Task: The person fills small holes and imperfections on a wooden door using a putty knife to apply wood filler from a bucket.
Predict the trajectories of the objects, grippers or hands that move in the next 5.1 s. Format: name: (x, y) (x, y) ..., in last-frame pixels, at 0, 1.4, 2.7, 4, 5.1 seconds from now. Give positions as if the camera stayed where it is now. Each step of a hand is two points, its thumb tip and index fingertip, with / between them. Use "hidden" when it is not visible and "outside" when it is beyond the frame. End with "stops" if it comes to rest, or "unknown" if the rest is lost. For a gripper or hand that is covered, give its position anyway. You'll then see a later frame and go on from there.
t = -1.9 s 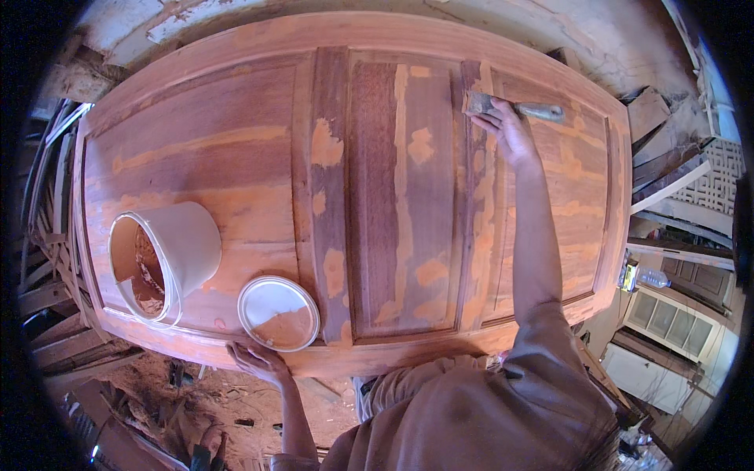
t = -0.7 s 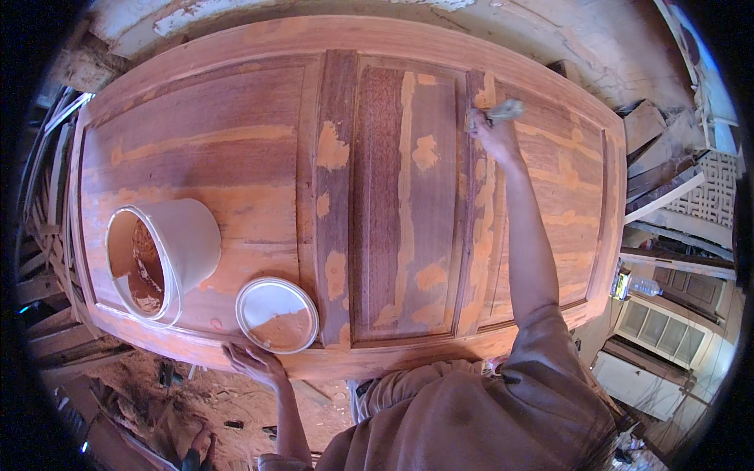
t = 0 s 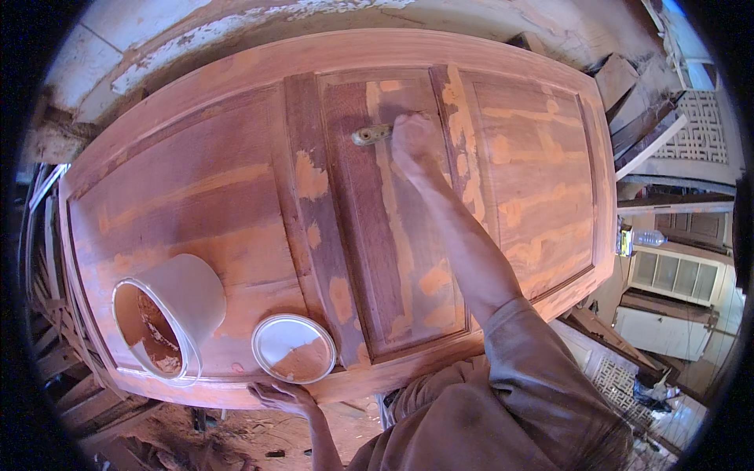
metal putty knife: (389, 131) (450, 106) (519, 232) (496, 358) (486, 332)
left hand: (274, 383)/(253, 385) (271, 383)/(253, 385) (268, 381)/(251, 379) (414, 397)/(413, 387) (419, 401)/(417, 392)
right hand: (396, 124)/(401, 133) (433, 112)/(431, 110) (503, 227)/(494, 229) (499, 366)/(497, 350) (483, 342)/(487, 338)

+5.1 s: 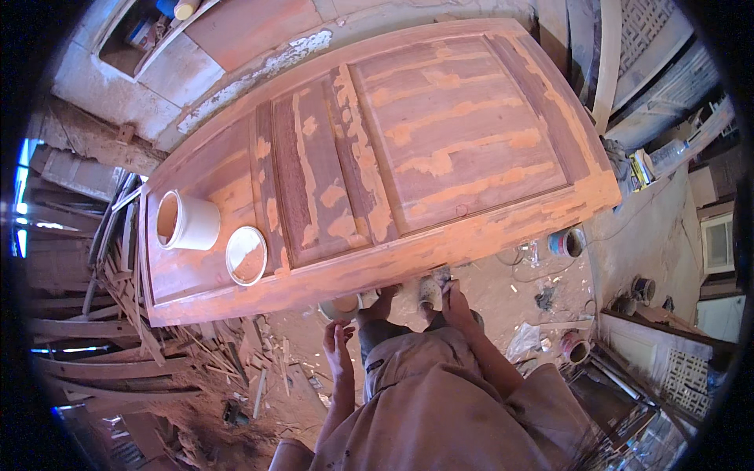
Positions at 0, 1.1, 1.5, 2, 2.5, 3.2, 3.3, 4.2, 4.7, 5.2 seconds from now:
metal putty knife: (444, 280) (483, 272) (453, 275) (396, 286) (220, 218) (217, 214) (258, 201) (328, 131) (359, 138) (374, 166)
left hand: (337, 327)/(343, 322) (354, 356)/(357, 354) (349, 360)/(354, 360) (303, 349)/(305, 346) (143, 443)/(140, 446) (114, 330)/(113, 325) (114, 316)/(114, 310) (146, 239)/(156, 243) (237, 285)/(228, 286) (259, 279)/(248, 283)
right hand: (444, 295)/(447, 288) (482, 273)/(476, 252) (451, 282)/(442, 261) (397, 292)/(386, 267) (223, 224)/(213, 207) (224, 214)/(215, 202) (265, 205)/(262, 197) (322, 124)/(326, 125) (347, 149)/(369, 135) (372, 153)/(411, 152)

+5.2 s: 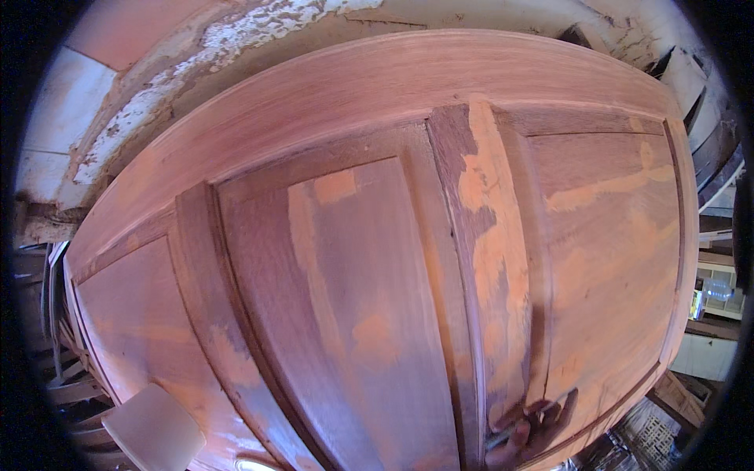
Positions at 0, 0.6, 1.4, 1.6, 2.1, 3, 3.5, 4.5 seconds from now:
metal putty knife: (518, 426) (542, 382) (137, 452) (144, 443) (137, 441) stops
left hand: (283, 465)/(266, 463) outside/(263, 468) (233, 470)/outside stops
right hand: (528, 422)/(573, 392) (520, 405)/(563, 368) (140, 457)/(137, 450) (145, 447)/(145, 441) (137, 446)/(140, 440) (137, 445)/(140, 440) (140, 447)/(143, 441) (138, 444)/(138, 435)

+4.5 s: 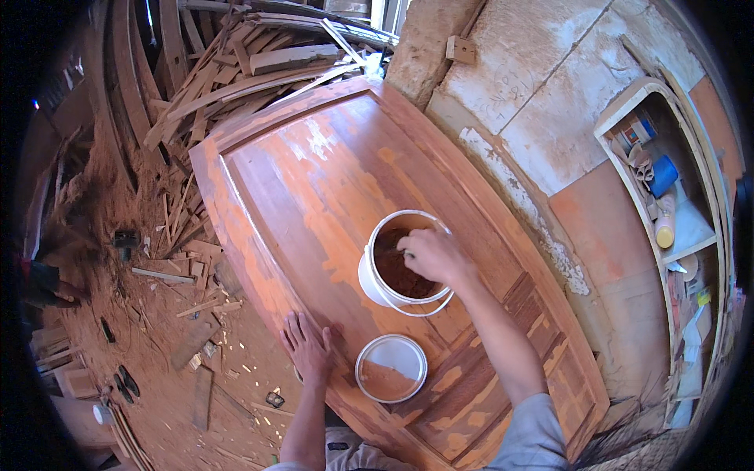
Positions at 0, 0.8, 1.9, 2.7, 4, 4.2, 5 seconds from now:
metal putty knife: (408, 251) (436, 264) (494, 363) (520, 362) (569, 355) (567, 353) (563, 361)
right hand: (412, 254)/(406, 249) (457, 278)/(450, 270) (497, 363)/(494, 357) (521, 364)/(517, 362) (559, 355)/(563, 353) (557, 353)/(561, 351) (551, 357)/(550, 360)

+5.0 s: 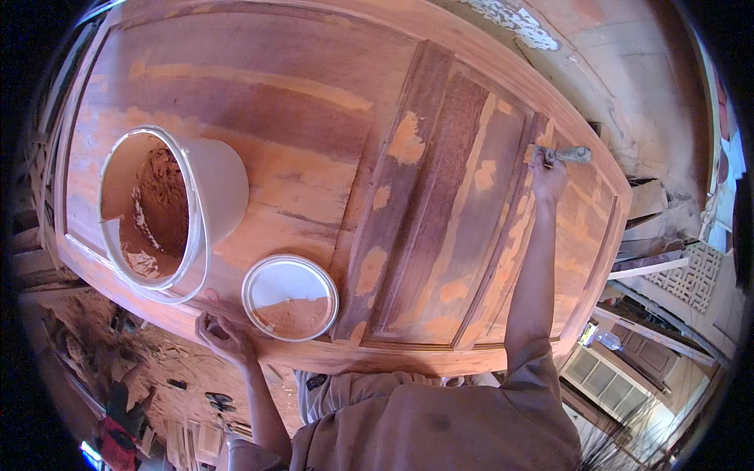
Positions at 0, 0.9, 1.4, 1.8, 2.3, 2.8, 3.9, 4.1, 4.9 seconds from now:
metal putty knife: (557, 155) (484, 133) (562, 168) (551, 204) (546, 151) (542, 143) (556, 161) (559, 161) (555, 154)
right hand: (538, 152)/(539, 156) (497, 141)/(496, 145) (544, 152)/(549, 151) (545, 186)/(546, 181) (537, 147)/(534, 146) (531, 144)/(534, 144) (551, 157)/(539, 147) (553, 154)/(543, 146) (546, 145)/(536, 139)

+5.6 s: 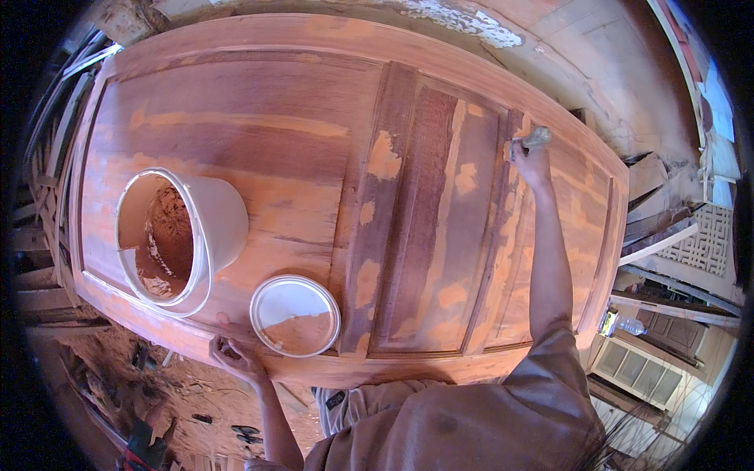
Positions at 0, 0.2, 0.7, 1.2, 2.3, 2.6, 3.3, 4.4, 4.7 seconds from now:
metal putty knife: (527, 144) (482, 133) (505, 131) (528, 137) (519, 139) (523, 140) (548, 152) (527, 156) (570, 184)
right hand: (513, 143)/(513, 142) (491, 144)/(493, 145) (497, 133)/(496, 134) (517, 136)/(515, 142) (511, 139)/(511, 143) (510, 139)/(507, 143) (536, 148)/(528, 146) (526, 149)/(516, 144) (570, 178)/(561, 168)

